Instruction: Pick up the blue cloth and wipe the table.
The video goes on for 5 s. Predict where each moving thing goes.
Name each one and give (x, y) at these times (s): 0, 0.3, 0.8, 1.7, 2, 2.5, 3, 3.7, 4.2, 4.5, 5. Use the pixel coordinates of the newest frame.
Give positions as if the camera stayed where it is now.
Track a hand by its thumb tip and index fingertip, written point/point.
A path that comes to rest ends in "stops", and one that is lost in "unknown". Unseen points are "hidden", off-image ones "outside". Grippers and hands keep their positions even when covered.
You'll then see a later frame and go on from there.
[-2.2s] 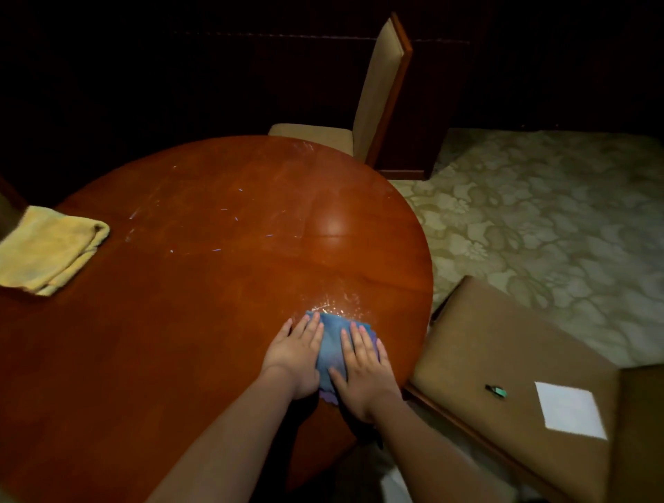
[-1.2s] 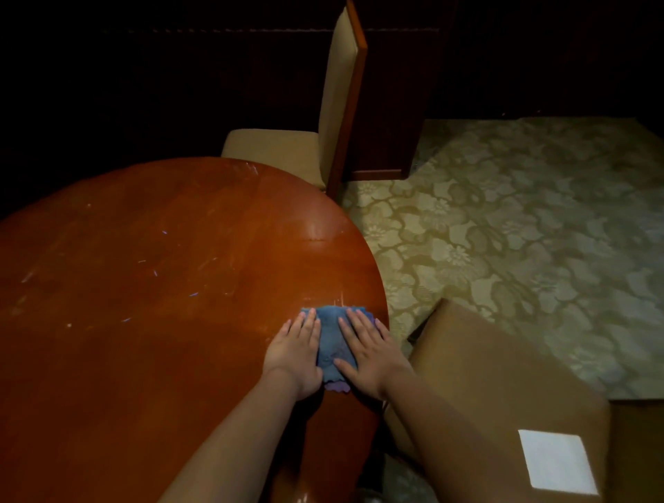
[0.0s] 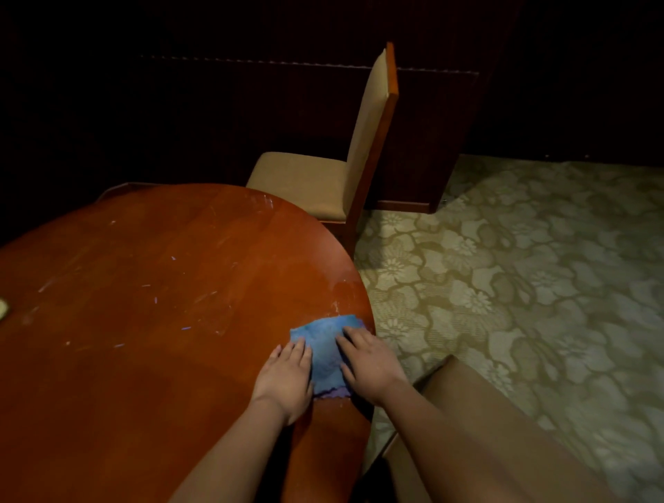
blue cloth with purple underside: (327, 355) (330, 352) (329, 353) (331, 313) (334, 289) (334, 298) (331, 315) (333, 311) (330, 277) (328, 264) (326, 296)
left hand: (315, 372)/(310, 336) (321, 359)/(316, 359) (318, 352)/(322, 363) (317, 300)/(310, 317) (319, 279)/(316, 291) (319, 291)/(316, 303) (320, 296)/(315, 275) (316, 281)/(311, 282) (312, 251)/(310, 264) (309, 242)/(308, 251) (307, 271)/(307, 282)
right hand: (336, 357)/(336, 328) (341, 356)/(344, 351) (339, 340)/(338, 356) (345, 302)/(343, 309) (346, 278)/(346, 283) (345, 287)/(341, 298) (339, 293)/(345, 279) (349, 278)/(366, 267) (346, 249)/(357, 255) (341, 237)/(348, 240) (331, 263)/(337, 274)

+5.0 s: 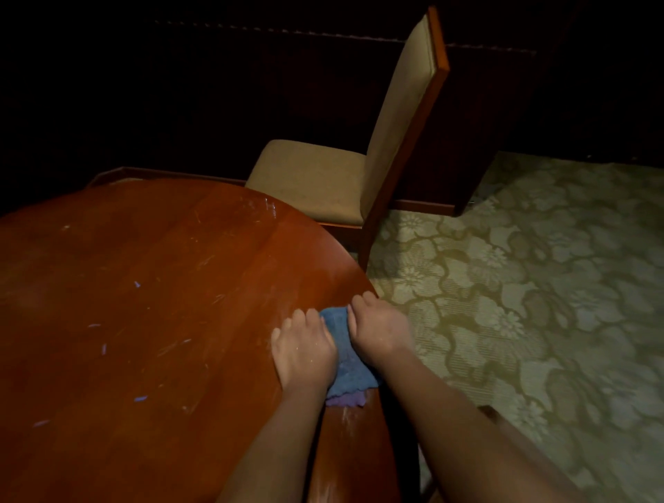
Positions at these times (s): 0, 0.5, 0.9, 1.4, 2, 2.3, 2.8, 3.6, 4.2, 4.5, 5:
blue cloth with purple underside: (343, 353) (340, 348) (339, 295) (337, 336) (338, 380) (334, 333) (331, 350) (320, 286) (322, 308) (327, 430) outside
left hand: (317, 315)/(317, 328) (315, 324)/(315, 337) (319, 266)/(316, 274) (321, 316)/(316, 305) (316, 350)/(311, 354) (315, 308)/(310, 310) (308, 367)/(307, 321) (313, 291)/(298, 254) (314, 314)/(299, 276) (315, 434)/(299, 376) outside
right hand: (352, 305)/(359, 320) (348, 319)/(360, 337) (345, 273)/(355, 285) (344, 303)/(346, 292) (347, 338)/(355, 338) (341, 298)/(348, 294) (349, 346)/(356, 333) (323, 288)/(335, 255) (335, 318)/(340, 272) (335, 452)/(353, 372) outside

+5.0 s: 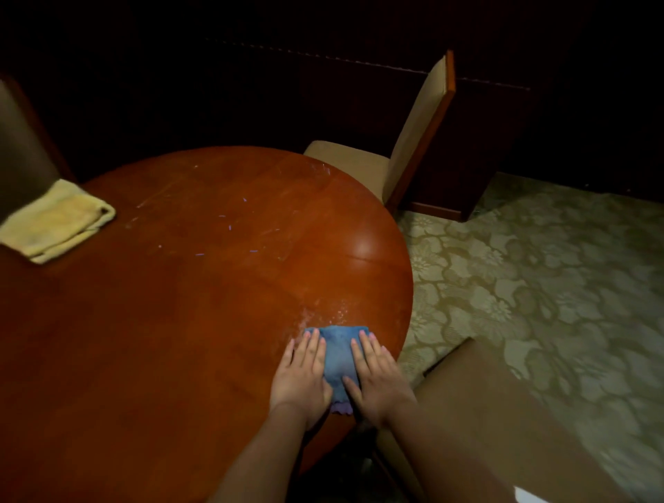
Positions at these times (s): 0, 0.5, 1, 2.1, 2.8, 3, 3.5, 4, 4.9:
blue cloth with purple underside: (339, 365) (295, 406) (282, 363) (268, 248) (277, 293) (288, 270) (306, 205) (315, 221) (343, 212)
left hand: (326, 372)/(320, 329) (280, 417)/(273, 368) (274, 372)/(263, 332) (265, 257)/(248, 234) (273, 301)/(255, 272) (285, 281)/(267, 254) (303, 213)/(289, 192) (313, 231)/(297, 209) (342, 222)/(325, 200)
right hand: (348, 361)/(361, 352) (304, 399)/(326, 383) (286, 371)/(297, 325) (276, 244)/(274, 227) (282, 287)/(296, 297) (295, 266)/(295, 246) (312, 201)/(310, 189) (321, 217)/(321, 202) (348, 208)/(345, 197)

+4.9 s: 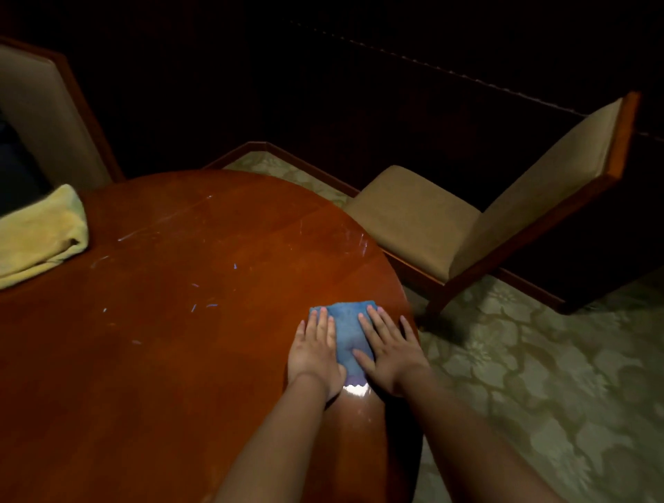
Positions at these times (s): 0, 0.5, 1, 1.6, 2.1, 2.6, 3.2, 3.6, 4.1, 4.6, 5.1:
blue cloth with purple underside: (348, 339) (348, 254) (354, 267) (370, 304) (372, 315) (390, 348) (347, 264) (318, 232) (258, 198) (288, 212) (326, 261)
left hand: (340, 354)/(330, 308) (346, 267)/(330, 237) (353, 279)/(334, 249) (363, 316)/(347, 280) (373, 331)/(344, 297) (403, 363)/(360, 334) (361, 277)/(319, 250) (332, 241)/(293, 220) (277, 202)/(233, 195) (306, 216)/(263, 209) (338, 270)/(299, 261)
right hand: (350, 346)/(363, 309) (361, 254)/(353, 230) (361, 270)/(361, 242) (381, 311)/(383, 278) (380, 320)/(371, 287) (400, 351)/(378, 316) (355, 268)/(342, 242) (325, 235)/(313, 214) (266, 200)/(249, 185) (297, 213)/(279, 198) (335, 262)/(311, 243)

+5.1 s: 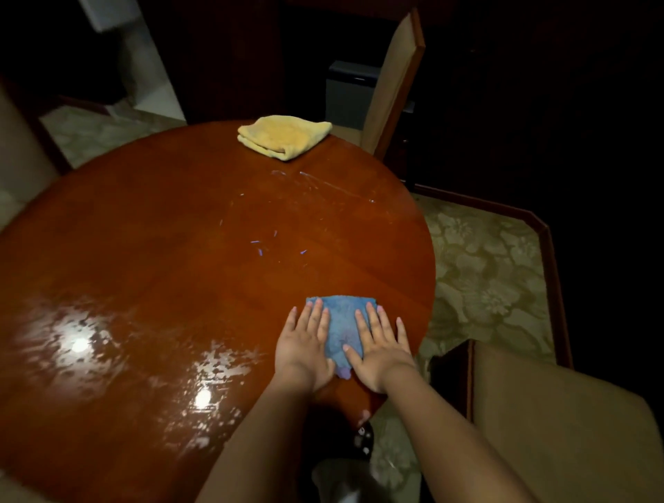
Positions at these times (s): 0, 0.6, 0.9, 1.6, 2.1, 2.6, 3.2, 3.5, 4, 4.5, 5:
blue cloth with purple underside: (342, 332) (325, 300) (322, 280) (286, 339) (280, 283) (273, 312) (257, 367) (244, 319) (167, 355) (148, 445) (243, 444)
left hand: (336, 350)/(327, 302) (320, 317)/(309, 273) (320, 295)/(306, 255) (283, 359)/(268, 310) (281, 302)/(262, 259) (276, 334)/(254, 287) (253, 391)/(239, 336) (241, 340)/(225, 294) (172, 383)/(142, 334) (156, 477)/(116, 415) (248, 486)/(217, 409)
right hand: (345, 343)/(360, 307) (328, 309)/(339, 277) (327, 287)/(335, 258) (291, 349)/(304, 310) (283, 292)/(292, 261) (278, 322)/(289, 288) (260, 379)/(274, 335) (246, 330)/(258, 294) (170, 365)/(181, 321) (155, 458)/(167, 400) (248, 461)/(260, 402)

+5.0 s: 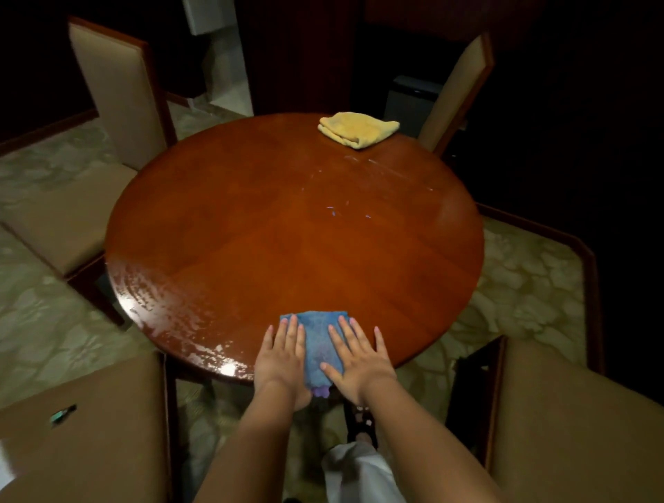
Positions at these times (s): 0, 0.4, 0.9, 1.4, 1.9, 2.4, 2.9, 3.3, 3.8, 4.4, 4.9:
blue cloth with purple underside: (317, 348) (365, 330) (392, 289) (415, 242) (424, 236) (435, 249) (435, 197) (435, 194) (456, 221) (425, 198) (429, 199)
left hand: (319, 380)/(300, 319) (350, 374)/(352, 303) (399, 316)/(381, 265) (417, 251)/(404, 223) (427, 247)/(410, 221) (439, 262)/(425, 229) (441, 205)/(421, 183) (445, 205)/(420, 183) (464, 236)/(435, 209) (437, 210)/(408, 189) (443, 211)/(410, 188)
right hand: (322, 360)/(332, 322) (370, 342)/(380, 309) (396, 298)/(406, 273) (419, 249)/(427, 229) (427, 241)/(435, 223) (438, 253)/(447, 234) (439, 203)/(440, 185) (440, 198)/(438, 181) (466, 220)/(454, 207) (432, 204)/(422, 184) (440, 206)/(426, 182)

